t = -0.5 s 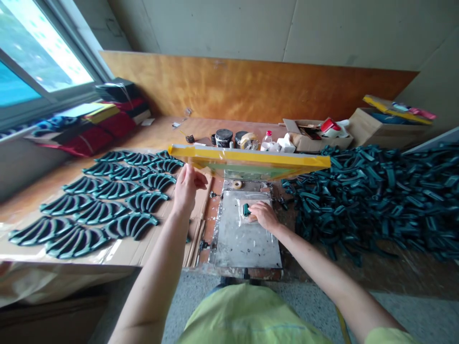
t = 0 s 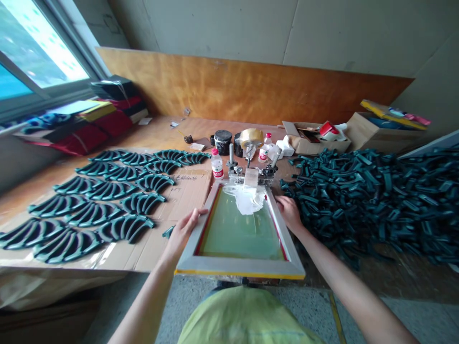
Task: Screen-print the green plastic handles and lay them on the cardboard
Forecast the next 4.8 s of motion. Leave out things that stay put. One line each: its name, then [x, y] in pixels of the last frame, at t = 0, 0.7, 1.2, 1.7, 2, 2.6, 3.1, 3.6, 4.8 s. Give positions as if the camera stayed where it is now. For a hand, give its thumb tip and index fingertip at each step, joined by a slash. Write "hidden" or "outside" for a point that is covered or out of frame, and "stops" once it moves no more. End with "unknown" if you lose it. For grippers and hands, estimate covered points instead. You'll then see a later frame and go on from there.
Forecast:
screen printing frame with yellow edge: [242, 226] [239, 229] [239, 230] [247, 187] [246, 167] [246, 167] [246, 167] [247, 210] [240, 230]
small squeegee: [251, 178] [254, 215] [254, 203] [251, 172] [251, 172] [251, 172] [251, 172] [251, 172] [253, 199]
green plastic handle: hidden hidden hidden [252, 212] [250, 210] [162, 244] hidden hidden [166, 243]
green plastic handle: hidden hidden hidden hidden hidden [305, 206] [252, 213] hidden hidden
left hand: [199, 211]/[206, 210] [211, 228]/[207, 220] [210, 228]/[206, 220] [192, 176]/[205, 180] [222, 207]/[228, 211] [162, 246]/[165, 252] [186, 190]/[189, 191] [191, 196]/[203, 200] [209, 231]/[207, 223]
right hand: [278, 198]/[274, 192] [260, 212]/[255, 216] [252, 208]/[247, 203] unknown

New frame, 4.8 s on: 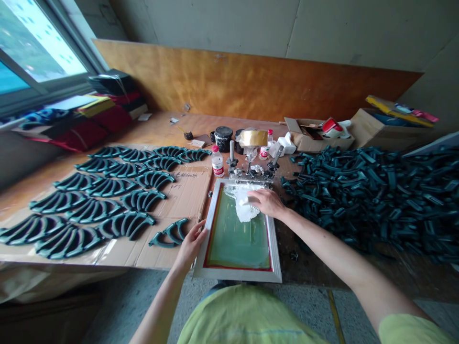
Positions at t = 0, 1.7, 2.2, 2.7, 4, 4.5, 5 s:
screen printing frame with yellow edge: [240, 229] [257, 168] [257, 168] [246, 211] [240, 230] [249, 167] [259, 167]
small squeegee: [254, 198] hidden hidden [251, 172] [250, 189] hidden hidden
green plastic handle: hidden hidden [250, 212] hidden hidden [253, 211] [222, 229]
left hand: [209, 230]/[207, 222] [155, 248]/[166, 256] [171, 209]/[177, 218] [185, 195]/[203, 198] [207, 230]/[206, 222] [191, 163]/[203, 171] [226, 229]/[229, 233]

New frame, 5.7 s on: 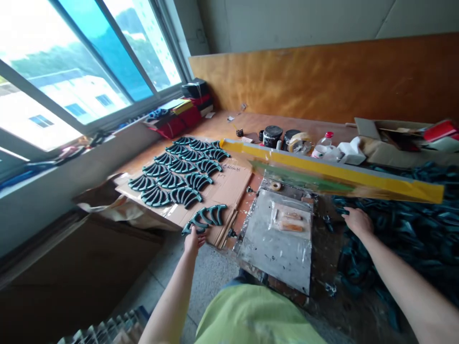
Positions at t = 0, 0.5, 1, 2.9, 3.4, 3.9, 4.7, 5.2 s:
screen printing frame with yellow edge: [308, 172] [308, 172] [308, 172] [308, 172] [308, 172] [308, 172] [308, 172] [273, 229]
green plastic handle: [221, 213] [221, 213] [221, 213] [223, 193] [245, 161] stops
green plastic handle: [213, 215] [213, 215] [213, 215] [215, 194] [238, 161] stops
green plastic handle: [204, 218] [204, 218] [204, 218] [207, 195] [232, 161] stops
green plastic handle: [199, 222] [199, 222] [199, 222] [200, 197] [226, 161] stops
green plastic handle: [192, 227] [192, 227] hidden [194, 202] [222, 162] stops
green plastic handle: hidden hidden hidden hidden hidden [307, 225] [286, 219] hidden

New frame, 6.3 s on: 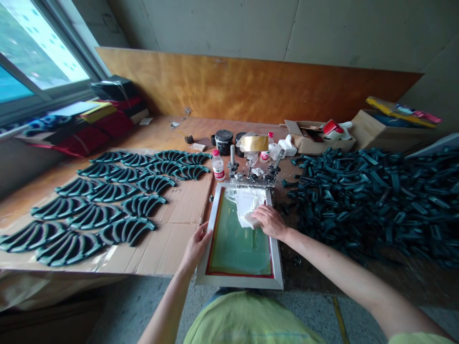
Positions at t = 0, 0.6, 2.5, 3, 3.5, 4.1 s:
screen printing frame with yellow edge: [242, 236] [247, 209] [246, 172] [246, 172] [244, 228] [241, 235]
small squeegee: [253, 218] [251, 178] [251, 178] [251, 178] [251, 178] [255, 217]
green plastic handle: hidden hidden [189, 221] [199, 222] stops
green plastic handle: hidden hidden [289, 214] [255, 218] hidden hidden
left hand: [213, 230]/[211, 223] [193, 192]/[205, 194] [191, 222]/[189, 225] [186, 193]/[194, 194] [195, 213]/[204, 214] [211, 234]/[210, 228]
right hand: [258, 218]/[251, 219] [278, 183]/[278, 180] [289, 219]/[288, 214] [252, 222]/[248, 212] [276, 199]/[271, 193] [261, 214]/[255, 218]

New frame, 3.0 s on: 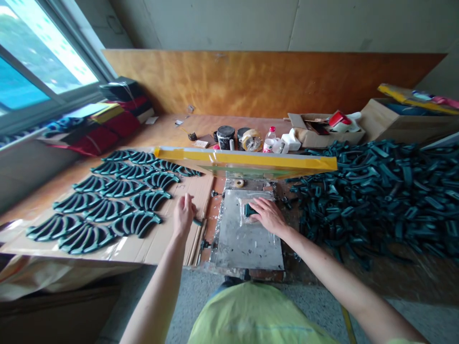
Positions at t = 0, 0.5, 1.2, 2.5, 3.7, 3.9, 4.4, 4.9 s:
screen printing frame with yellow edge: [246, 167] [243, 221] [241, 228] [239, 164] [239, 164] [239, 164] [239, 164] [239, 217]
small squeegee: [251, 172] [251, 172] [255, 211] hidden hidden hidden hidden [250, 172]
green plastic handle: [253, 211] hidden hidden [253, 210] [189, 217] stops
left hand: [186, 187]/[195, 189] [193, 206]/[204, 207] [211, 227]/[211, 222] [213, 191]/[219, 192] [178, 231]/[182, 238] [175, 228]/[179, 234] [187, 164]/[197, 172] [196, 201]/[205, 202]
right hand: [253, 217]/[248, 206] [276, 194]/[272, 188] [261, 208]/[255, 213] [258, 213]/[258, 206] [319, 212]/[311, 214] [314, 208]/[307, 204] [253, 213]/[252, 215] unknown

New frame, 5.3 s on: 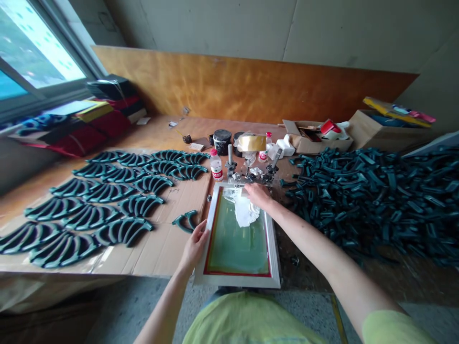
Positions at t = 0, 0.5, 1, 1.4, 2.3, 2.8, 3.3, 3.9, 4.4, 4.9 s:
screen printing frame with yellow edge: [239, 234] [239, 235] [239, 236] [249, 172] [245, 172] [245, 172] [244, 216] [239, 234] [239, 235] hidden
small squeegee: [247, 190] [252, 206] [247, 184] hidden hidden hidden [248, 175] [250, 210] [251, 218] [249, 175]
green plastic handle: hidden hidden hidden [252, 216] [171, 234] [175, 231] [175, 231] [175, 231] [175, 231] hidden
left hand: [210, 229]/[207, 221] [209, 229]/[207, 222] [203, 223]/[203, 216] [187, 170]/[202, 176] [174, 229]/[179, 240] [183, 193]/[189, 196] [189, 201]/[200, 203] [209, 233]/[207, 225] [209, 232]/[206, 224] unknown
right hand: [247, 195]/[245, 193] [253, 210]/[249, 213] [250, 189]/[243, 174] [263, 208]/[263, 200] [296, 204]/[290, 204] [261, 217]/[255, 212] [274, 206]/[266, 202] [256, 209]/[251, 212] [255, 216]/[249, 218] [272, 179]/[271, 172]

